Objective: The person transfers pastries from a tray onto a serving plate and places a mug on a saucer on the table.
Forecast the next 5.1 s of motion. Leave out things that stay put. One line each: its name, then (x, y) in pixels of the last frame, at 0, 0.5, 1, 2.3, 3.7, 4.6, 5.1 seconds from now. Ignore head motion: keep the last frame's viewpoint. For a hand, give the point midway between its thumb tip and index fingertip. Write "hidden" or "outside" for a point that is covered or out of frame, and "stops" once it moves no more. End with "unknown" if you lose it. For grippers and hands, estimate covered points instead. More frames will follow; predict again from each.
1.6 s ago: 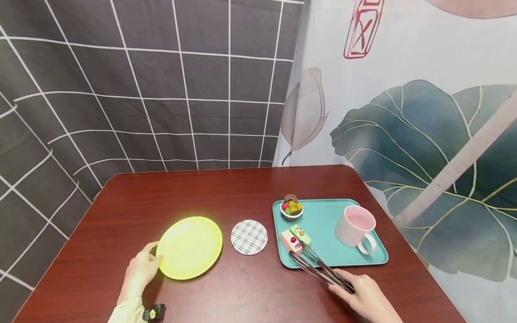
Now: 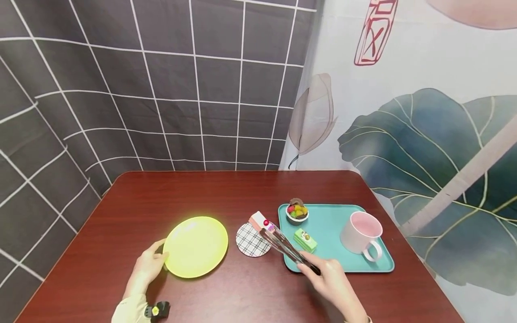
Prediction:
metal tongs: (290, 251) (265, 253) (244, 255) (229, 262) (285, 248) (324, 254) (323, 259)
pink cake slice with cherry: (263, 225) (235, 230) (216, 239) (197, 252) stops
right hand: (302, 262) (275, 262) (255, 265) (243, 270) (295, 258) (333, 266) (332, 271)

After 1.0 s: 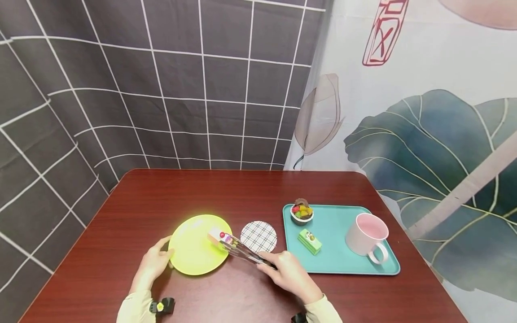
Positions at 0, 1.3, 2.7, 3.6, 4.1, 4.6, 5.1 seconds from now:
metal tongs: (249, 254) (234, 261) (290, 248) (328, 255) (327, 260) (327, 259) (324, 254)
pink cake slice with cherry: (221, 238) (202, 250) stops
right hand: (259, 264) (247, 269) (300, 258) (338, 267) (336, 272) (336, 271) (337, 267)

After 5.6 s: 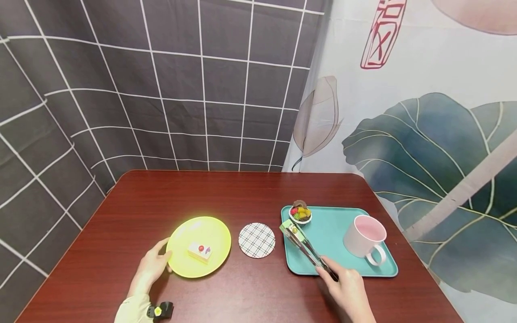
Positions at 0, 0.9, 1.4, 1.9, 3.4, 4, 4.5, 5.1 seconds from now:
metal tongs: (310, 252) (274, 249) (262, 247) (251, 247) (230, 253) (235, 251) (242, 251) (273, 234)
green cake slice: (292, 231) (252, 231) (239, 229) (231, 231) (210, 242) stops
right hand: (322, 265) (286, 262) (272, 258) (262, 257) (238, 262) (244, 261) (248, 255) (279, 240)

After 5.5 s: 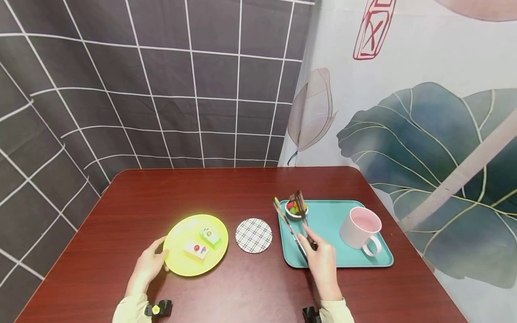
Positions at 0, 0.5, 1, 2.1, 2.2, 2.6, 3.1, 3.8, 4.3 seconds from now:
metal tongs: (301, 231) (315, 236) (310, 230) (275, 231) (265, 232) (249, 241) (236, 244) (236, 244) (229, 245)
fruit tart in white cup: (296, 208) (296, 208) (302, 205) (261, 205) (249, 209) (231, 219) (217, 226) (216, 225) (209, 227)
right hand: (305, 231) (319, 234) (311, 233) (278, 245) (269, 249) (257, 260) (243, 263) (242, 260) (235, 260)

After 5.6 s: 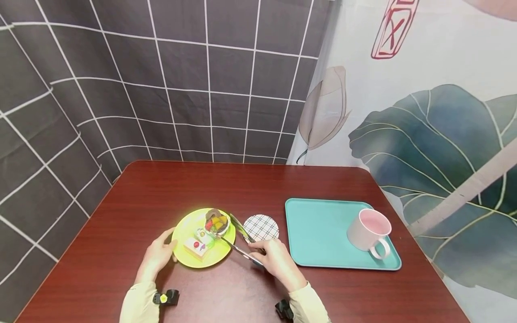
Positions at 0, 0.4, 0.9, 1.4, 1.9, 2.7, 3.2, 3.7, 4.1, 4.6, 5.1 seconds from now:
metal tongs: (247, 246) (256, 253) (274, 244) (300, 237) (322, 240) (331, 245) (333, 248) stops
right hand: (252, 252) (262, 258) (277, 252) (300, 244) (324, 253) (334, 256) (335, 255) (350, 240) (380, 238) (385, 250) (388, 251)

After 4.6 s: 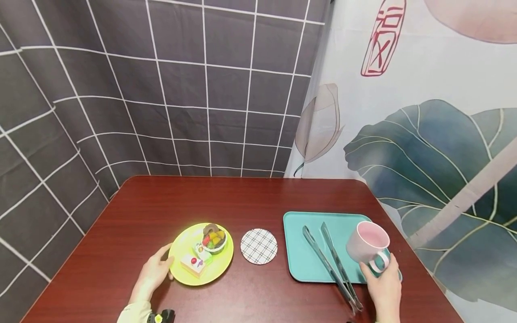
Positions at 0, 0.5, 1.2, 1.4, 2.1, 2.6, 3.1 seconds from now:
pink mug: (368, 243) (366, 242) (368, 241) (369, 236) (309, 222) (274, 226) (262, 229)
right hand: (385, 262) (387, 263) (386, 264) (386, 259) (327, 242) (294, 241) (280, 243)

